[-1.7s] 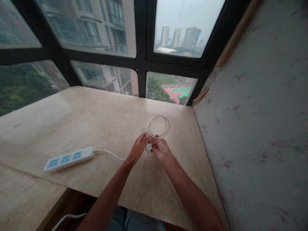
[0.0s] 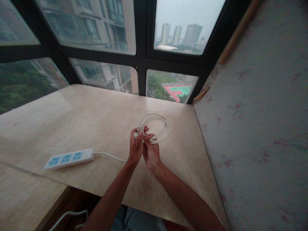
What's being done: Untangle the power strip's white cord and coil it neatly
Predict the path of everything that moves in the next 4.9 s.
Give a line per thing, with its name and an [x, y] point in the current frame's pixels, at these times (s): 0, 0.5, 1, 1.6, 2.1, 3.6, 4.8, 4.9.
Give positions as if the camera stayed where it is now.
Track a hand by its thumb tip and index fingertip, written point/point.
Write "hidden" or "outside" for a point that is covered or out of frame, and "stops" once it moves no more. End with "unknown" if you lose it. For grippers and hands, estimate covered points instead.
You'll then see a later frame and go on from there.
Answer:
white power strip with cord: [70, 158] [68, 160] [69, 160] [82, 160] [81, 160] [122, 149] [126, 151] [125, 152]
left hand: [141, 131]/[143, 130] [134, 121]/[135, 127] [163, 126]/[157, 128] [176, 126]/[172, 144] [170, 122]/[174, 142] [160, 123]/[153, 119] [158, 126]/[153, 123] [159, 128]/[154, 123]
right hand: [146, 136]/[148, 140] [141, 140]/[142, 132] [162, 134]/[172, 114] [168, 146]/[164, 134] [163, 143]/[163, 142] [167, 130]/[167, 132] [158, 135]/[154, 133] [158, 134]/[153, 133]

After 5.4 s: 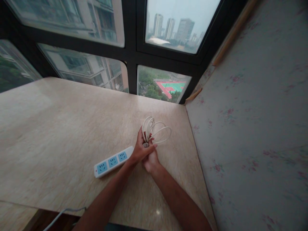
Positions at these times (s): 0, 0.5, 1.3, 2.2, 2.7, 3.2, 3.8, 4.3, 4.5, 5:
white power strip with cord: [114, 162] [109, 167] [108, 178] [97, 183] [96, 182] [106, 178] [119, 173] [149, 158] [157, 157] [160, 163]
left hand: [156, 145]/[145, 127] [142, 127]/[141, 132] [157, 141]/[153, 145] [155, 149]/[156, 148] [161, 144]/[160, 151] [162, 146]/[163, 148] [123, 180]/[123, 161] [152, 162]/[146, 152] [158, 162]/[154, 150] [163, 177]/[159, 156]
right hand: [150, 138]/[143, 136] [148, 144]/[147, 144] [168, 153]/[167, 149] [168, 156]/[171, 159] [171, 155]/[175, 159] [171, 156]/[173, 157] [177, 155]/[179, 158] [188, 161]/[189, 164] [184, 160]/[186, 162] [187, 170]/[182, 153]

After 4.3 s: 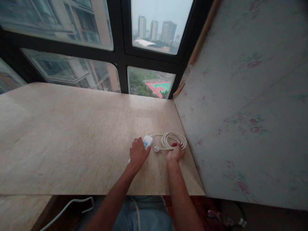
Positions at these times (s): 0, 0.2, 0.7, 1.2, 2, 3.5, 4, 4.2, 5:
white power strip with cord: [145, 144] [152, 143] [155, 148] [155, 147] [156, 148] [166, 149] [167, 154] stops
left hand: [149, 146]/[143, 140] [153, 146]/[149, 138] [159, 157]/[154, 142] [158, 154]/[156, 144] [158, 153]/[155, 143] [169, 152]/[166, 144] [176, 137]/[172, 125] [178, 139]/[176, 130] [171, 130]/[173, 127]
right hand: [178, 143]/[179, 145] [175, 143]/[177, 144] [178, 149]/[173, 137] [171, 147]/[171, 145] [170, 150]/[170, 150] [174, 139]/[174, 136] [185, 147]/[187, 138] [180, 147]/[186, 138] [181, 138]/[183, 133]

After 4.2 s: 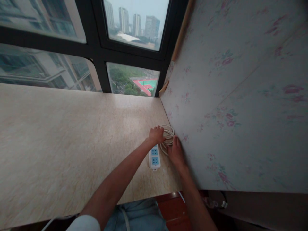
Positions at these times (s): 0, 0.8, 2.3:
left hand: [166, 137]/[163, 129] [158, 129]/[161, 126] [137, 128]/[143, 131]
right hand: [168, 145]/[173, 136] [168, 137]/[170, 131] [164, 156]/[162, 151]

